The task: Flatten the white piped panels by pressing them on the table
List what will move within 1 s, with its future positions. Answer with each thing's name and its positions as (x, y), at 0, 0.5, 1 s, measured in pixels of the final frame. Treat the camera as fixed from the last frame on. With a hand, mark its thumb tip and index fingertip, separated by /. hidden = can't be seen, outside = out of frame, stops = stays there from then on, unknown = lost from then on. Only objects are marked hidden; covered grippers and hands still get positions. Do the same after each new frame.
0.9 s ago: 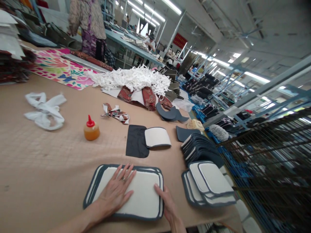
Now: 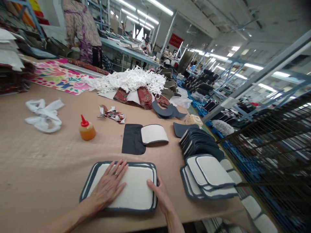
right hand: (149, 181)/(151, 176) (149, 184)/(152, 174) (137, 186)/(149, 173)

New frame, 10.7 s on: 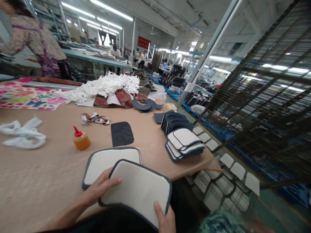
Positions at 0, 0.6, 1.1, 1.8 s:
white panel with dark piping: (138, 192) (138, 198) (139, 198) (137, 195)
left hand: (125, 178)/(127, 173) (127, 176)/(132, 167) (122, 180)/(133, 168) (125, 178)/(128, 170)
right hand: (156, 199)/(155, 200) (152, 205)/(151, 204) unknown

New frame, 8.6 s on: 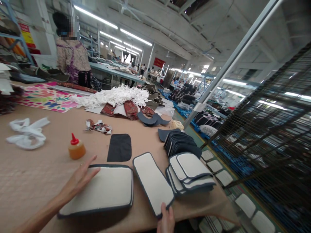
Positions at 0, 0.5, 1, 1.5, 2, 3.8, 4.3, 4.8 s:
white panel with dark piping: (153, 183) (142, 184) (142, 184) (142, 184) (142, 184) (142, 184) (142, 184) hidden
white panel with dark piping: (101, 189) (96, 190) (90, 192) (90, 198) (81, 207) (98, 222) (130, 213) (151, 185)
white panel with dark piping: hidden hidden hidden hidden hidden (71, 186) (71, 186) (100, 196)
left hand: (100, 167)/(97, 155) (84, 175)/(82, 171) (79, 179)/(77, 166) (78, 178)/(82, 168) (69, 188)/(67, 175) (92, 186)/(99, 182) (107, 192)/(114, 175) (80, 183)/(76, 174)
right hand: (166, 203)/(165, 202) (127, 192)/(135, 188) (120, 189)/(131, 181) (124, 191)/(129, 188) (115, 195)/(120, 182) unknown

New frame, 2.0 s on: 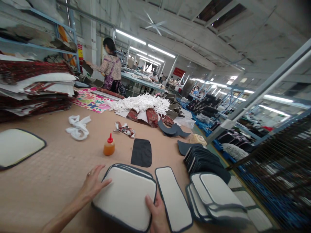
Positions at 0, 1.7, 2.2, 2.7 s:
white panel with dark piping: (126, 197) (146, 215) (168, 217) (177, 196)
white panel with dark piping: hidden (115, 177) (115, 177) (131, 193)
left hand: (111, 178)/(108, 166) (133, 182)/(136, 179) (142, 190)/(146, 177) (116, 176)/(111, 167)

